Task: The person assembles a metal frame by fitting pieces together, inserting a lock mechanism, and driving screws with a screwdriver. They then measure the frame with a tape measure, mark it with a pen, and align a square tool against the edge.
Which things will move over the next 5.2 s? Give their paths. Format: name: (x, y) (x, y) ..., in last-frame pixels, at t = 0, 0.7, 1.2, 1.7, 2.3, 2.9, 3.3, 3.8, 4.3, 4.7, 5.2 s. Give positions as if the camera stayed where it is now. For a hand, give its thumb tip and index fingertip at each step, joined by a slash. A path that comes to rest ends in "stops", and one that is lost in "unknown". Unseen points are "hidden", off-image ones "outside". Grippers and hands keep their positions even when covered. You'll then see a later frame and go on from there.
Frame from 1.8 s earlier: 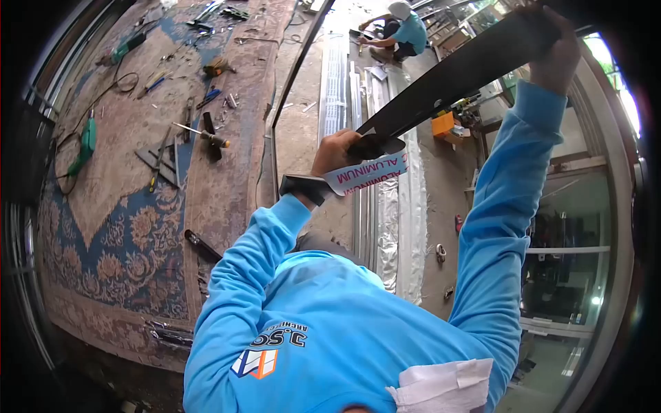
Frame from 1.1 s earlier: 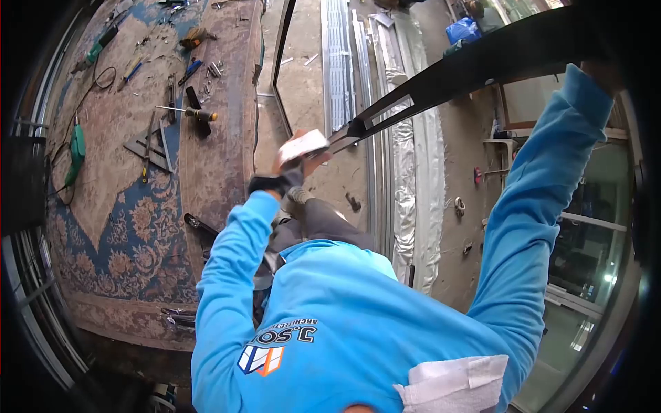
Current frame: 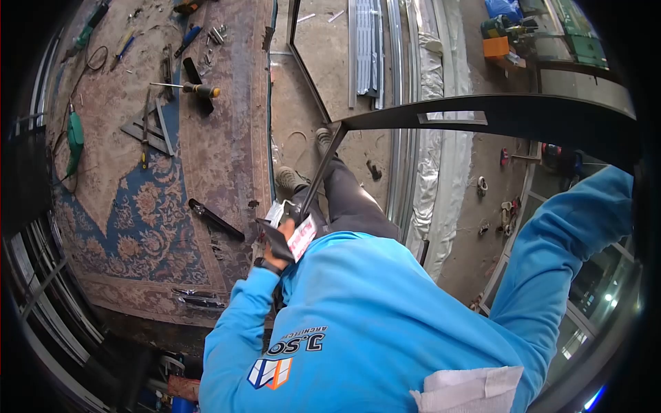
black aluminum frame: (496, 116) (463, 151) (463, 149) (441, 91) (430, 91) (261, 80) (160, 161) (191, 189) stops
printed protective film strip: (294, 235) (341, 112) (278, 184) (325, 229) (322, 281) (437, 222) (437, 222) (437, 222) (374, 181) (420, 283) (372, 277)
left hand: (302, 229)/(292, 227) (348, 124)/(344, 132) (283, 194)/(276, 202) (317, 227)/(315, 232) (324, 227)/(309, 229) (400, 146)/(348, 151) (240, 191)/(202, 199) (166, 264)/(149, 272) (396, 296)/(345, 326) (375, 305)/(364, 295) (350, 252)/(353, 267)

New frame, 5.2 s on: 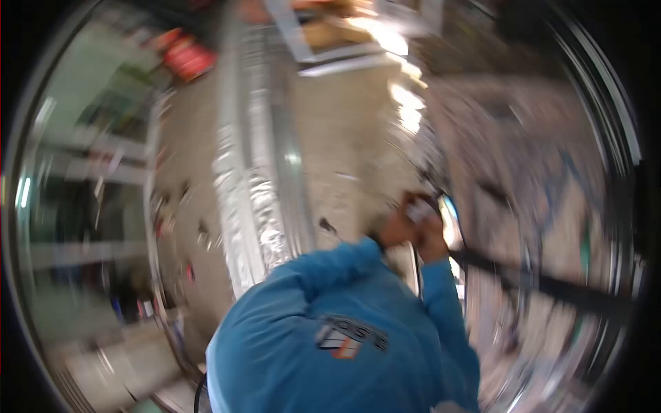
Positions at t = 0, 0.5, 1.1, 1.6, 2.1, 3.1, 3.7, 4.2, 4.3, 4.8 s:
black aluminum frame: (542, 284) (542, 284) (542, 284) (542, 284) (555, 301) (533, 275) (553, 312) stops
black lock handle with latch: (496, 194) (496, 194) (496, 194) (496, 194) hidden hidden (519, 212) (525, 301) stops
left hand: (427, 218)/(411, 193) (340, 174)/(345, 162) (345, 199)/(345, 185) (391, 218)/(387, 199) (558, 290)/(554, 280) (563, 255)/(559, 254) (511, 213)/(508, 209) (513, 299)/(520, 297) (515, 297)/(521, 295) (522, 298)/(531, 288)
right hand: (427, 215)/(418, 203) (439, 352)/(438, 348) (440, 351)/(438, 354) (456, 367)/(457, 370) outside outside (481, 354)/(485, 353) (515, 310)/(523, 312) (517, 308)/(524, 312) (521, 309)/(538, 314)

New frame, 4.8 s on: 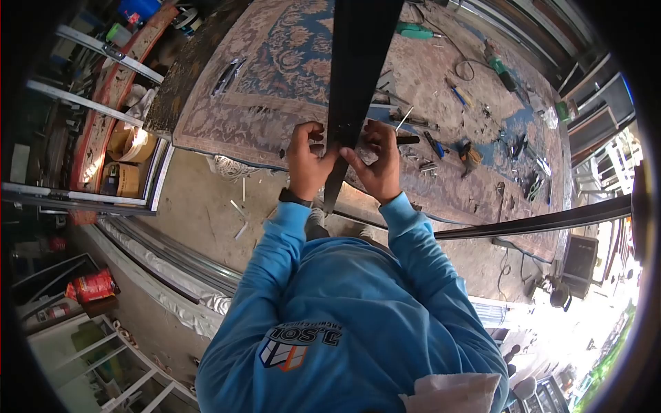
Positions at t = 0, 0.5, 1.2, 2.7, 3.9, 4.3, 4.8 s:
black lock handle plate: (407, 139) (407, 139) hidden (418, 133) (367, 133) (370, 125) hidden
left hand: (336, 143)/(324, 128) (336, 143)/(325, 127) (333, 141)/(321, 121) (335, 145)/(326, 128) (337, 142)/(330, 122) (337, 141)/(337, 116) (340, 143)/(347, 123)
right hand: (346, 150)/(370, 125) (423, 156)/(425, 154) (405, 143)/(408, 134) (425, 143)/(417, 140) (366, 146)/(352, 136) (366, 152)/(352, 129) (400, 156)/(400, 144)

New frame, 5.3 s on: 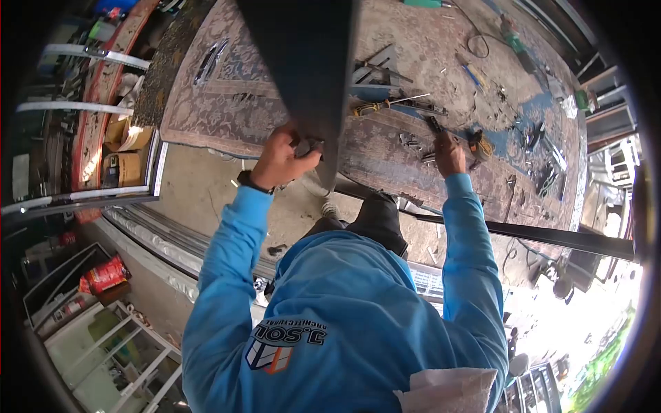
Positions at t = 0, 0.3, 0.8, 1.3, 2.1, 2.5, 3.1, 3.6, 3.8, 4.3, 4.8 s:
black aluminum frame: (318, 119) (325, 119) (321, 124) (298, 153) (318, 143) (314, 120) (335, 112) (333, 111) (323, 119) (326, 117) (313, 118)
left hand: (318, 153)/(319, 137) (318, 154)/(323, 130) (313, 160)/(321, 136) (327, 154)/(322, 139) (323, 133)/(325, 136) (317, 155)/(322, 134) (321, 150)/(323, 130) (317, 150)/(324, 126) (316, 150)/(316, 124) (317, 159)/(301, 145) (318, 153)/(310, 147)
right hand: (436, 140)/(438, 136) (445, 137)/(448, 132) (418, 144)/(417, 139) (403, 155)/(403, 150) (383, 150)/(385, 143) (348, 186)/(359, 177) (305, 157)/(315, 155) (311, 151)/(321, 146) (308, 143)/(340, 121) (311, 148)/(325, 123) (340, 126)/(323, 116)

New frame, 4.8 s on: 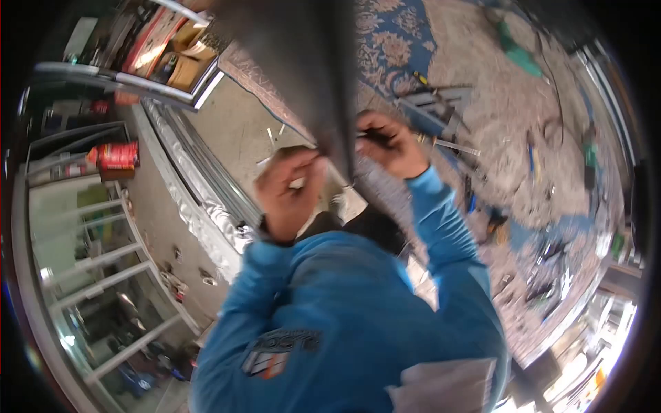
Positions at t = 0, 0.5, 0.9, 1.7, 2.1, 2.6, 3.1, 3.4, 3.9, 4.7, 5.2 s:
black aluminum frame: (333, 129) (298, 164) (286, 177) (299, 173) (293, 176) (291, 157) (335, 119) (354, 127) (349, 120) (358, 126) (357, 122)
black lock handle plate: (374, 136) (351, 135) (346, 136) (342, 137) (340, 139) (346, 137) hidden hidden hidden hidden hidden
yellow and black screwdriver: (436, 142) (436, 142) (436, 142) (436, 142) (436, 142) (436, 142) (436, 142) (436, 142) (438, 143) (256, 225) (256, 224)
left hand: (321, 164)/(314, 155) (318, 175)/(291, 157) (299, 185)/(282, 168) (303, 174)/(292, 155) (287, 171)/(279, 158) (309, 147)/(309, 131) (316, 149)/(319, 130) (315, 155)/(318, 137) (411, 132)/(420, 121) (234, 254)/(230, 228) (236, 255)/(240, 234)
right hand: (355, 149)/(343, 131) (356, 146)/(346, 125) (353, 147)/(343, 129) (356, 155)/(358, 134) (357, 149)/(355, 138) (341, 191)/(356, 134) (323, 163)/(346, 141) (319, 162)/(338, 144) (324, 161)/(339, 147) (317, 157)/(334, 140) (324, 157)/(339, 143)

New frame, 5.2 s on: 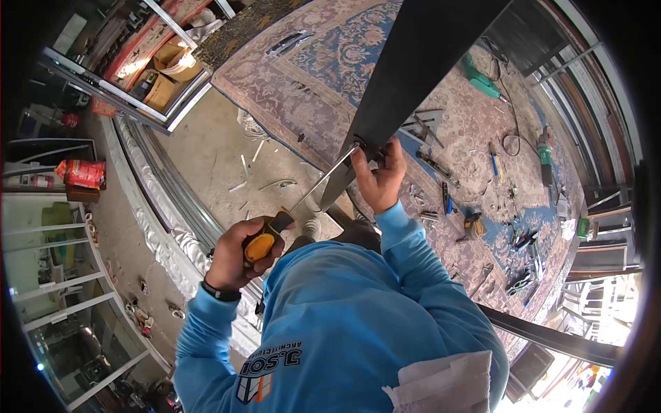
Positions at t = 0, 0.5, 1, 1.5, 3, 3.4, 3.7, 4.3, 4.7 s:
yellow and black screwdriver: (289, 212) (291, 206) (288, 213) (287, 208) (273, 200) (286, 218) (292, 218) (308, 226) (293, 225)
left hand: (275, 239)/(276, 220) (278, 222)/(278, 202) (279, 233)/(278, 216) (277, 231)/(275, 210) (264, 225)/(264, 196) (269, 235)/(276, 216) (279, 230)/(287, 211) (285, 236)/(295, 218) (265, 233)/(274, 216)
right hand: (357, 150)/(369, 140) (356, 151)/(371, 140) (356, 150)/(372, 139) (357, 151)/(373, 138) (364, 164)/(388, 141) (439, 214)/(439, 210) (437, 216)/(438, 210) (373, 205)/(370, 203) (350, 196)/(350, 194)

